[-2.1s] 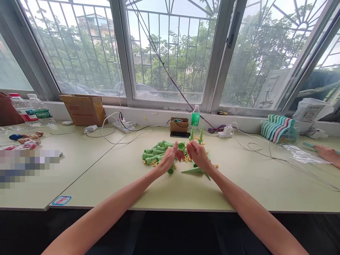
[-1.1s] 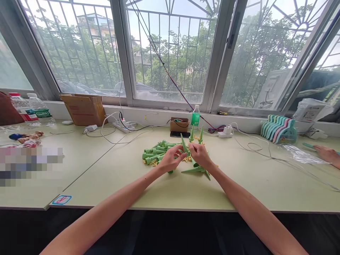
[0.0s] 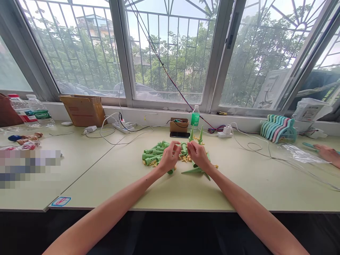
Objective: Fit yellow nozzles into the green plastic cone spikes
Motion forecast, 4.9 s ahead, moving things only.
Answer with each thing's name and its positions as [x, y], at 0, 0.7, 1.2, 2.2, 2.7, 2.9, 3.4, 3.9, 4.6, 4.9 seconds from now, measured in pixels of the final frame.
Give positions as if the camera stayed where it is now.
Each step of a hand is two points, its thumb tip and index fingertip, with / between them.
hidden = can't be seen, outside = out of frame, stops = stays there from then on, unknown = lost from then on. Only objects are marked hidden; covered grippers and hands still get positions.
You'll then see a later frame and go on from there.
green plastic cone spike: [184, 149] [187, 157] [184, 148] [183, 147] [183, 146] [183, 146] [182, 149] [185, 155] [181, 147] [180, 147]

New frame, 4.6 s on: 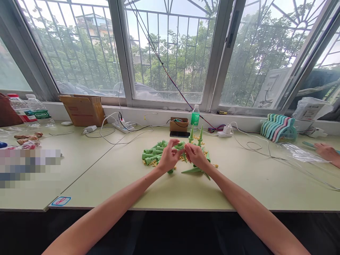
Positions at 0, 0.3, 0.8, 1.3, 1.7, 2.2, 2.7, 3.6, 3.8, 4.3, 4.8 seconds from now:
green plastic cone spike: [181, 147] [180, 147] [182, 147] [182, 148] [183, 150] [184, 146] [185, 143] [182, 150] [184, 152] [185, 152] [181, 146]
left hand: [184, 149]/[180, 143] [184, 149]/[180, 144] [187, 152]/[181, 143] [179, 142]/[181, 145] [181, 144]/[181, 144] [187, 154]/[182, 141] [180, 144]/[180, 144] [182, 145]/[180, 144] [184, 148]/[181, 144] [185, 152]/[182, 144] [178, 142]/[179, 145]

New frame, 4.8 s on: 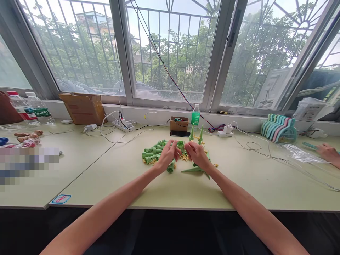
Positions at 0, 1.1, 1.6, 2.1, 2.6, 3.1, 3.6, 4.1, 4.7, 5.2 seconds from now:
left hand: [179, 141]/[179, 144] [179, 142]/[179, 143] [182, 145]/[181, 143] [186, 153]/[184, 142] [186, 153]/[184, 140] [185, 150]/[184, 150] [184, 149]/[183, 154] [184, 148]/[183, 153] [184, 147]/[183, 149] [183, 145]/[187, 150]
right hand: [186, 144]/[187, 152] [185, 147]/[185, 153] [185, 145]/[189, 153] [186, 144]/[191, 156] [187, 143]/[191, 156] [184, 145]/[188, 153] [184, 146]/[188, 154] [185, 149]/[191, 154] [184, 148]/[191, 153] [181, 151]/[189, 155]

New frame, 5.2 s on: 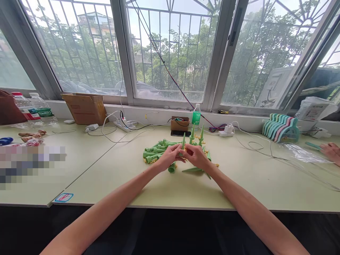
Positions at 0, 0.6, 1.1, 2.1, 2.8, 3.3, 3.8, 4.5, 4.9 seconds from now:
right hand: [182, 151]/[190, 155] [180, 152]/[186, 156] [181, 154]/[185, 157] [180, 153]/[189, 157] [179, 154]/[187, 157] [179, 154]/[187, 158] [180, 152]/[184, 155] [181, 153]/[183, 157] [181, 152]/[184, 158]

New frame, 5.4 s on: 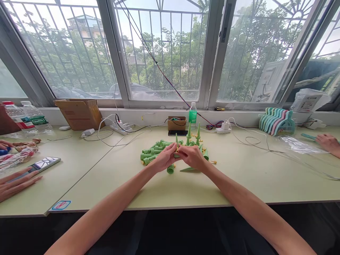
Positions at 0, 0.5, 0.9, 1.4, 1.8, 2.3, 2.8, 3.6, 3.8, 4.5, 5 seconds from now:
green plastic cone spike: [177, 145] [177, 145] [178, 144] [178, 145] [178, 145] [178, 145] [178, 145] [176, 144] [175, 144] [177, 154] [179, 163]
left hand: [178, 144]/[180, 147] [177, 143]/[180, 147] [183, 151]/[180, 148] [183, 152]/[182, 145] [183, 153]/[182, 144] [182, 152]/[181, 145] [183, 151]/[180, 146] [180, 145]/[180, 147] [180, 145]/[179, 147] [184, 154]/[180, 146] [182, 155]/[182, 159]
right hand: [177, 152]/[180, 156] [176, 153]/[180, 154] [179, 152]/[180, 151] [180, 153]/[180, 152] [180, 153]/[180, 152] [179, 153]/[180, 152] [179, 153]/[180, 152] [179, 150]/[180, 151] [183, 145]/[183, 151] [185, 149]/[185, 152] [186, 154]/[185, 154]

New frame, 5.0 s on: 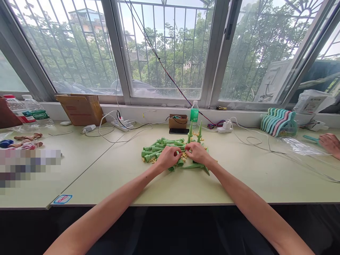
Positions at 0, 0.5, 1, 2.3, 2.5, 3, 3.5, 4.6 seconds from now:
green plastic cone spike: [180, 161] [180, 161] [180, 161] [180, 161] [180, 161] [179, 157] [179, 158] [178, 151]
left hand: [183, 153]/[183, 157] [182, 151]/[181, 155] [182, 151]/[181, 152] [181, 146]/[179, 153] [183, 148]/[177, 157] [185, 158]/[185, 159] [186, 161]/[186, 159] [185, 153]/[182, 145]
right hand: [187, 152]/[186, 152] [188, 151]/[187, 154] [185, 146]/[184, 147] [186, 142]/[184, 146] stops

